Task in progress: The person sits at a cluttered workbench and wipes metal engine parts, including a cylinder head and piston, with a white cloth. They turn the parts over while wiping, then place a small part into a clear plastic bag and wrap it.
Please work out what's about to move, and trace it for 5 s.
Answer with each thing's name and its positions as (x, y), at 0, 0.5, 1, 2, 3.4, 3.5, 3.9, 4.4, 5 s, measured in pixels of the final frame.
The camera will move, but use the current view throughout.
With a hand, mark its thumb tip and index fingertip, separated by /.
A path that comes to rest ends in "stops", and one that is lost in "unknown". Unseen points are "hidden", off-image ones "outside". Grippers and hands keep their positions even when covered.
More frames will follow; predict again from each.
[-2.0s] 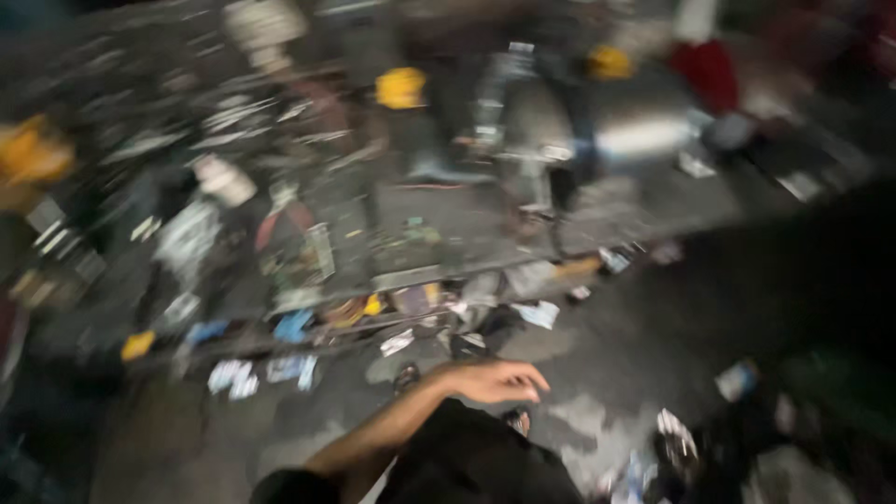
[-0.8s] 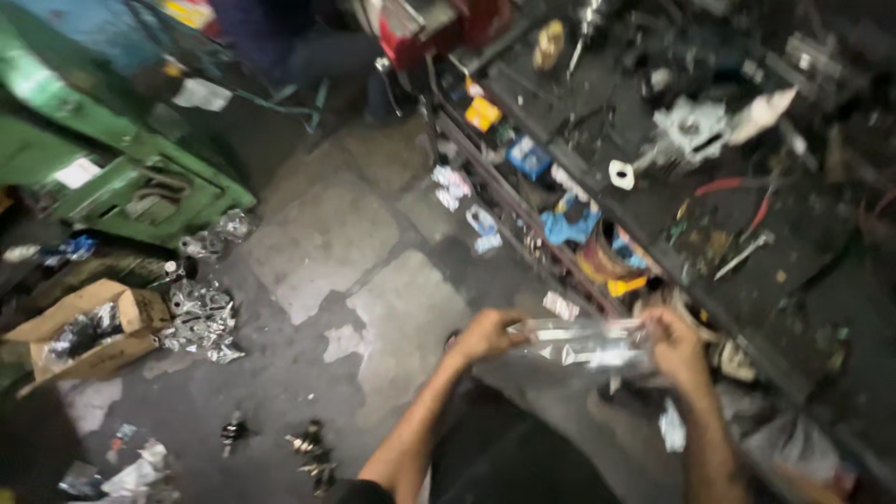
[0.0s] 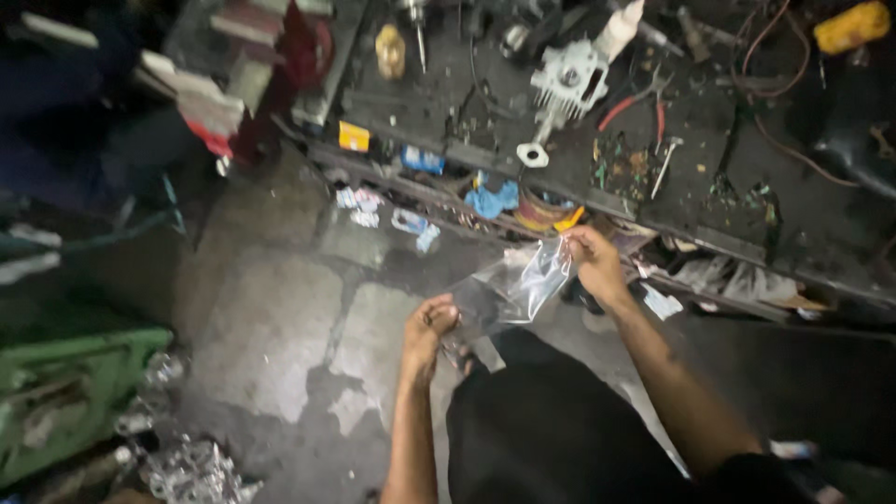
clear plastic bag: (511, 291) (474, 233) (481, 189) (504, 274) (532, 132) (537, 211) (480, 305) (475, 295) (441, 294)
left hand: (452, 313)/(450, 298) (415, 218)/(418, 226) (514, 180)/(505, 172) (514, 281)/(508, 268) (474, 293)/(464, 296) (483, 301)/(485, 290) (446, 285)/(442, 287) (446, 308)/(439, 307) (427, 252)/(415, 257)
right hand: (568, 240)/(560, 233) (532, 192)/(524, 188) (541, 208)/(537, 209) (546, 239)/(544, 223) (630, 265)/(623, 239) (530, 273)/(530, 261) (502, 296)/(515, 290) (502, 324)/(503, 323) (470, 306)/(460, 292)

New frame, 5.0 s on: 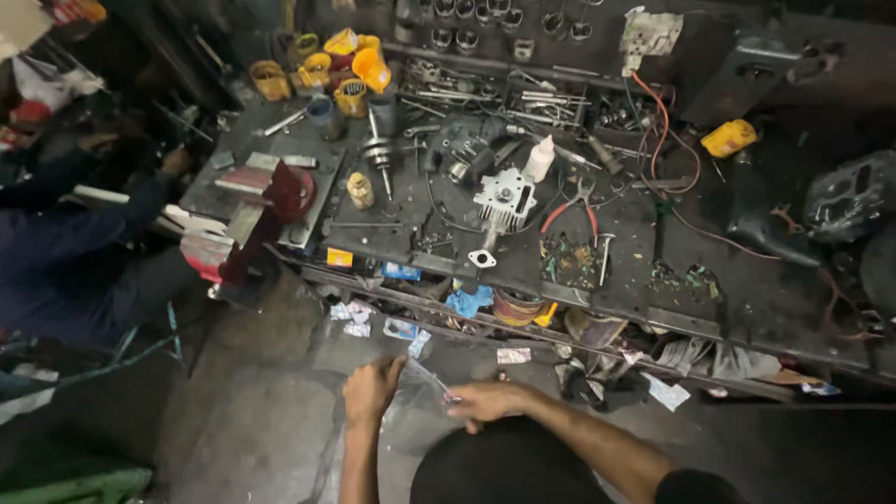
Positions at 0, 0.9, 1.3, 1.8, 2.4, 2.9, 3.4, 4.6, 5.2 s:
clear plastic bag: (417, 399) (380, 353) (400, 336) (419, 295) (468, 257) (501, 256) (510, 225) (529, 244) hidden
silver finned cylinder head: (504, 200) (503, 241) (470, 325) (470, 350) (480, 280) (503, 261) (504, 214) (530, 232) hidden
left hand: (400, 358)/(390, 363) (348, 304)/(344, 321) (452, 265)/(442, 275) (500, 320)/(490, 305) (526, 372)/(532, 358) (498, 370)/(510, 364) (528, 390)/(530, 381) (581, 470)/(586, 465) (800, 480)/(791, 477)
right hand: (446, 409)/(437, 396) (511, 311)/(503, 282) (513, 374)/(511, 346) (492, 391)/(482, 362) (489, 365)/(491, 346) (489, 334)/(494, 306) (511, 242)/(497, 244) outside (891, 470)/outside

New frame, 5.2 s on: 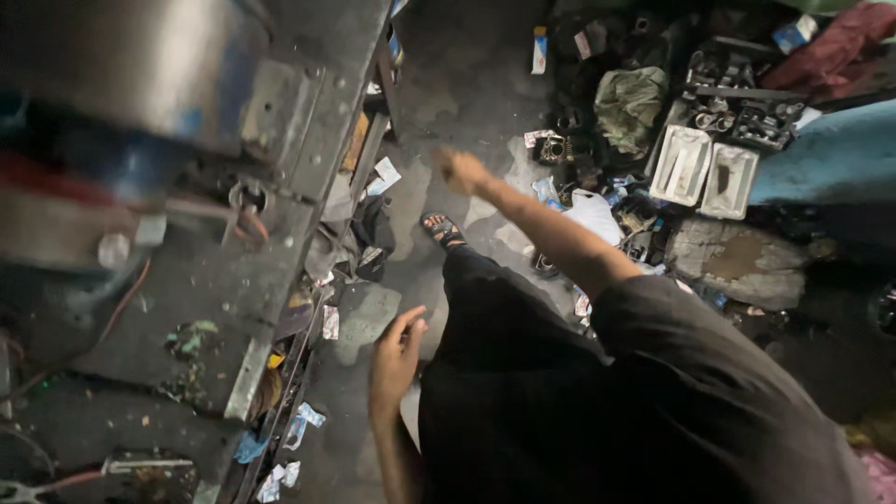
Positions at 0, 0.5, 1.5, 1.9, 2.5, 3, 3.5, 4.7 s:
thin rubber band: hidden hidden (447, 90) (410, 290) (438, 358) (514, 420) (546, 484) outside
left hand: (419, 323)/(420, 309) (384, 323)/(386, 313) (385, 291)/(388, 280) (399, 299)/(394, 276) (432, 364)/(432, 353) (505, 414)/(503, 406) (540, 463)/(532, 455) outside
right hand: (433, 167)/(415, 141) (375, 48)/(376, 38) (433, 93)/(431, 91) (417, 298)/(411, 292) (442, 368)/(439, 357) (528, 440)/(522, 428) outside outside

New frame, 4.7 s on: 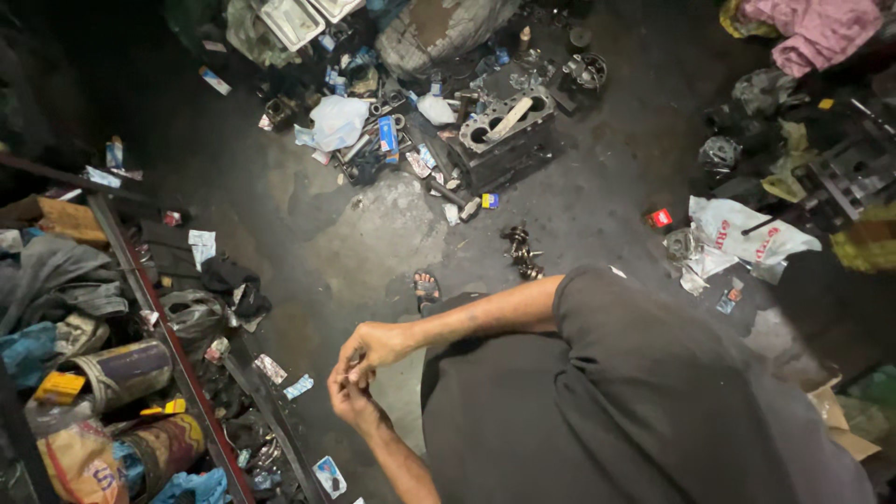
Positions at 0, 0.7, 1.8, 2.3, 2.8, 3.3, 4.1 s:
thin rubber band: (347, 375) (362, 374) (381, 382) (342, 369) hidden hidden hidden
left hand: (348, 371)/(346, 362) (341, 397)/(343, 388) (351, 398)/(351, 391) (323, 392)/(325, 385) (244, 391)/(250, 386) (210, 426)/(221, 418) outside
right hand: (352, 379)/(341, 380) (373, 388)/(348, 374) (382, 390)/(381, 387) (339, 367)/(342, 370) (263, 355)/(254, 346) (221, 367)/(222, 368) (31, 499)/(26, 493)

